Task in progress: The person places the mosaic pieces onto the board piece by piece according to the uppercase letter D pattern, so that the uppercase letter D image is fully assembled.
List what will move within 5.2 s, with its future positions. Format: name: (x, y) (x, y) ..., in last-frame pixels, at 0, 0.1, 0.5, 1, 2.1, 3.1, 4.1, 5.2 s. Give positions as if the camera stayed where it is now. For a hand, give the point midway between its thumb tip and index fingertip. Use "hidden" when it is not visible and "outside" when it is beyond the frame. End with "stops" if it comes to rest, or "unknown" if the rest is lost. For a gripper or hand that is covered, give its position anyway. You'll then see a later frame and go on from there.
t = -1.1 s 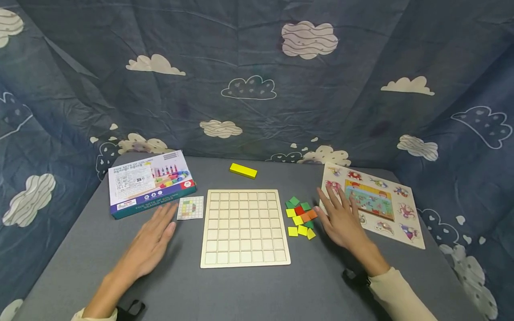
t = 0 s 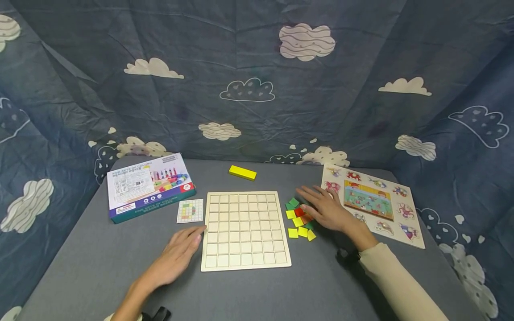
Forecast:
green square tile: (294, 202) (294, 202) (294, 202) (294, 202) (294, 202) (293, 201) (283, 195) (249, 197)
left hand: (212, 231) (215, 233) (219, 244) stops
right hand: (305, 198) (304, 197) (302, 195) (302, 199) (301, 202) (301, 202) (291, 196) (257, 198)

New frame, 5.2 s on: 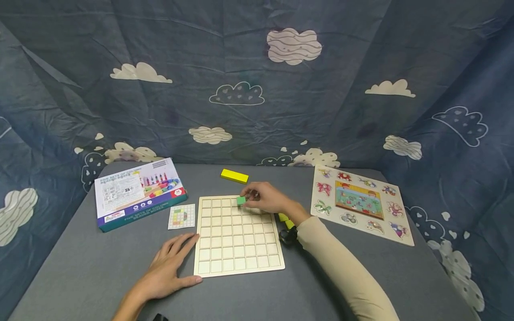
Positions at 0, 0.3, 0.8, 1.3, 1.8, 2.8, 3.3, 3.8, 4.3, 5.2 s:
green square tile: (241, 201) (232, 201) (222, 205) (219, 209) stops
right hand: (249, 201) (241, 202) (231, 205) (226, 210) (225, 212) (237, 199) (262, 193) (288, 192) (303, 203) (304, 209)

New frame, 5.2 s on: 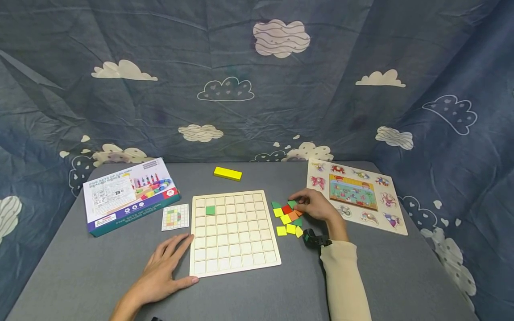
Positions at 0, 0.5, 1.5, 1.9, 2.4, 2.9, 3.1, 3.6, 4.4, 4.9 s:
green square tile: (292, 204) (293, 204) (283, 197) (270, 195) (251, 195) (237, 198) (233, 200) (225, 204) (220, 208) (220, 209)
right hand: (299, 203) (300, 203) (289, 195) (276, 194) (258, 196) (244, 199) (241, 200) (232, 203) (227, 209) (227, 209)

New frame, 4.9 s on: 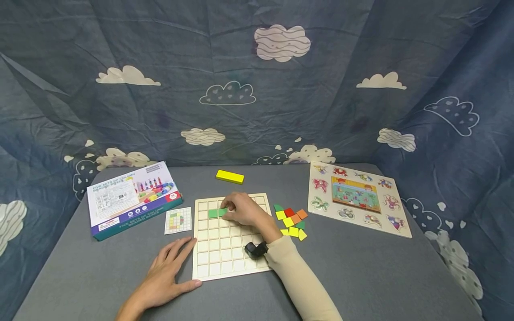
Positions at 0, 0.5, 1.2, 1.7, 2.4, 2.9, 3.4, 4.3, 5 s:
yellow square tile: (281, 215) (281, 215) hidden hidden (280, 214) (280, 214) (277, 210) (265, 205) (249, 203)
right hand: (229, 212) (232, 211) (261, 204) (280, 211) (284, 216) (283, 217) (280, 212) (267, 206) (253, 205)

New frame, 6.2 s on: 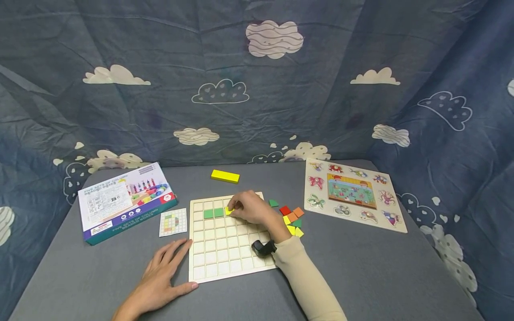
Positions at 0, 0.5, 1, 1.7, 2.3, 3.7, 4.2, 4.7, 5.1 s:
right hand: (237, 211) (239, 211) (238, 211) (238, 212) (241, 210) (278, 213) (287, 217) (290, 219) (291, 220)

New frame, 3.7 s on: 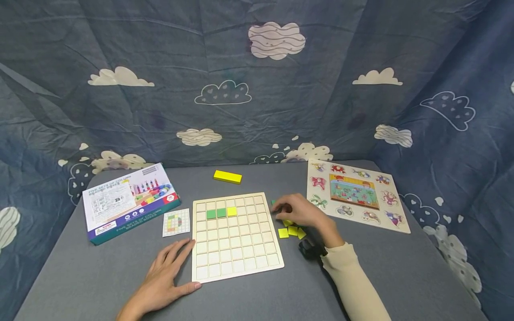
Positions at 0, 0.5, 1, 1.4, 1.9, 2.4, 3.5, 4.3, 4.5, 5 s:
yellow square tile: (287, 223) (287, 223) (286, 221) (287, 220) (287, 219) (283, 217) (251, 213) (216, 218) (215, 221) (211, 222)
right hand: (280, 213) (289, 217) (292, 220) (293, 220) (293, 220) (288, 216) (255, 210) (226, 215) (225, 216) (221, 217)

